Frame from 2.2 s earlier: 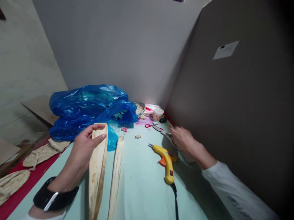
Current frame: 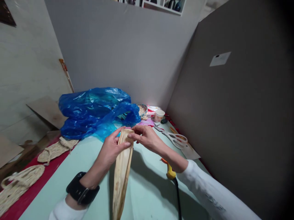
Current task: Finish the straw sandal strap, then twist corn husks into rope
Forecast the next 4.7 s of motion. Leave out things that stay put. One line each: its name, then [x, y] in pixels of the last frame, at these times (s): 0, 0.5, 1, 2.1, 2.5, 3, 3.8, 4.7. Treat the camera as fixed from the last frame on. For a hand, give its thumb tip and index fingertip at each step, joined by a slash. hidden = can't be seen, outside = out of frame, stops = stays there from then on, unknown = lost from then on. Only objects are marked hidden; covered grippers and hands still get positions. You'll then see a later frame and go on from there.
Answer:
wide corn husk with brown stains: [122, 171] [127, 170] [126, 164] [140, 165] [135, 165] [145, 170] [129, 173] [132, 164]
left hand: [133, 142]/[127, 128] [133, 140]/[127, 135] [128, 135]/[129, 131] [133, 141]/[132, 137] [130, 139]/[128, 143] [134, 142]/[135, 139] [134, 142]/[133, 140] [130, 138]/[127, 144]
right hand: [127, 136]/[129, 137] [134, 136]/[137, 138] [139, 142]/[135, 143] [138, 149]/[130, 132] [141, 144]/[138, 144] [139, 148]/[134, 149] [140, 148]/[135, 150] [133, 145]/[138, 140]

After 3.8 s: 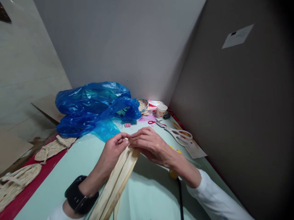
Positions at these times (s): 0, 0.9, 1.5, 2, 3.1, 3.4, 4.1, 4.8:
wide corn husk with brown stains: [117, 182] [123, 171] [129, 162] [145, 146] [162, 144] [170, 133] [153, 131] [153, 131]
long pale corn husk: [116, 211] [116, 211] [116, 211] [116, 211] [116, 211] [116, 172] [122, 165] [128, 167]
narrow corn husk strip: hidden [173, 183] [177, 192] [180, 182] [194, 169] [197, 143] [164, 139] [164, 139]
left hand: [131, 140]/[131, 138] [126, 136]/[123, 143] [140, 146]/[137, 142] [147, 166]/[148, 159] [123, 138]/[120, 143] [125, 147]/[118, 149] [132, 142]/[129, 142] [135, 139]/[134, 144]
right hand: [138, 147]/[131, 150] [130, 144]/[136, 137] [140, 131]/[146, 141] [157, 118]/[162, 128] [161, 120]/[160, 120] [161, 114]/[165, 116] [152, 118]/[153, 113] [142, 136]/[145, 143]

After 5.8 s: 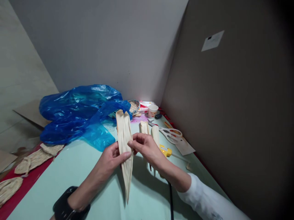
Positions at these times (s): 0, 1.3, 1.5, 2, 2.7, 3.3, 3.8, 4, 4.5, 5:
long pale corn husk: [125, 152] [125, 144] [122, 147] [108, 163] [110, 164] [117, 156] [117, 155] [117, 160] [114, 165] [120, 169]
thin corn husk fiber: hidden hidden hidden hidden hidden [127, 145] [131, 140] [135, 134] [230, 127] outside
left hand: [132, 149]/[131, 142] [123, 141]/[124, 145] [120, 141]/[122, 145] [122, 144]/[124, 140] [123, 144]/[125, 141] [122, 142]/[120, 142] [120, 141]/[118, 141] [123, 144]/[121, 147] [123, 146]/[122, 146] [129, 149]/[127, 147]
right hand: [129, 143]/[131, 146] [127, 142]/[131, 149] [129, 142]/[131, 149] [122, 154]/[126, 153] [125, 152]/[126, 148] [130, 147]/[128, 150] [132, 144]/[130, 146] [136, 133]/[135, 137] [228, 125]/[231, 125] [239, 219]/[227, 212]

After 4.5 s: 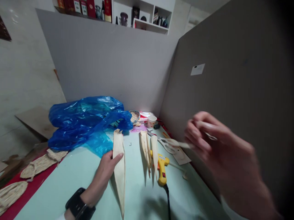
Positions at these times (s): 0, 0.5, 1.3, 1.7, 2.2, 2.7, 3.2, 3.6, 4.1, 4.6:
long pale corn husk: [119, 168] [123, 170] [129, 182] [121, 186] [117, 191] [116, 195] [117, 190] [112, 180] [112, 179] [111, 185]
pink binder clip: [121, 136] [121, 136] [121, 136] [121, 136] [121, 136] [121, 136] [121, 136] [120, 136] [119, 137] [132, 150]
thin corn husk fiber: [202, 136] outside hidden hidden hidden hidden hidden hidden hidden hidden
left hand: [125, 153]/[123, 153] [130, 156]/[128, 154] [135, 160]/[138, 159] [136, 157]/[134, 158] [136, 158]/[134, 164] [136, 158]/[134, 166] [133, 157]/[133, 166] [121, 148]/[120, 156] [119, 147]/[120, 153] [121, 148]/[122, 152]
right hand: [203, 135]/[204, 134] [223, 216]/[215, 212] [135, 153]/[133, 155] [135, 157]/[130, 156] [134, 158]/[130, 159] [134, 158]/[131, 160] [131, 155]/[131, 159] [121, 135]/[122, 134] [119, 136]/[119, 131] [134, 148]/[130, 149]

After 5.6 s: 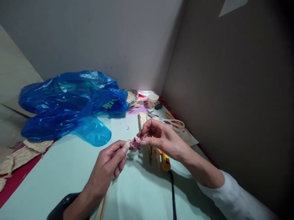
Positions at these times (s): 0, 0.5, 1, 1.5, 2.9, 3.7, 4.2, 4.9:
long pale corn husk: [103, 202] [104, 209] [107, 202] [121, 188] [125, 203] stops
pink binder clip: [135, 143] [133, 145] [133, 143] [134, 136] [118, 138] stops
left hand: [129, 145]/[132, 147] [133, 149]/[134, 155] [132, 148]/[133, 156] [135, 156]/[135, 151] [121, 165]/[119, 154] [122, 168]/[120, 158] [121, 169]/[117, 172] [121, 167]/[119, 170]
right hand: [140, 142]/[145, 134] [137, 143]/[147, 138] [135, 138]/[133, 132] [138, 130]/[138, 124] [121, 168]/[121, 163] [121, 168]/[124, 167] [120, 170]/[123, 168] [123, 169]/[132, 174]

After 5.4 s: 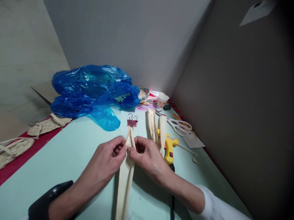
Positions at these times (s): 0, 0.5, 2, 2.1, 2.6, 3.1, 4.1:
long pale corn husk: [126, 176] [129, 175] [139, 172] [141, 172] [148, 170] [135, 159] [130, 175]
pink binder clip: [132, 123] [132, 120] [119, 120] [117, 131] [121, 125] [115, 118] [127, 125]
left hand: [128, 146]/[127, 153] [130, 146]/[129, 150] [115, 142]/[122, 135] [109, 146]/[116, 138] [122, 141]/[129, 139] [124, 130]/[122, 131] [129, 146]/[129, 136]
right hand: [130, 149]/[136, 154] [129, 149]/[128, 150] [134, 132]/[144, 141] [133, 135]/[143, 143] [128, 137]/[127, 144] [128, 143]/[130, 149] [130, 143]/[131, 149]

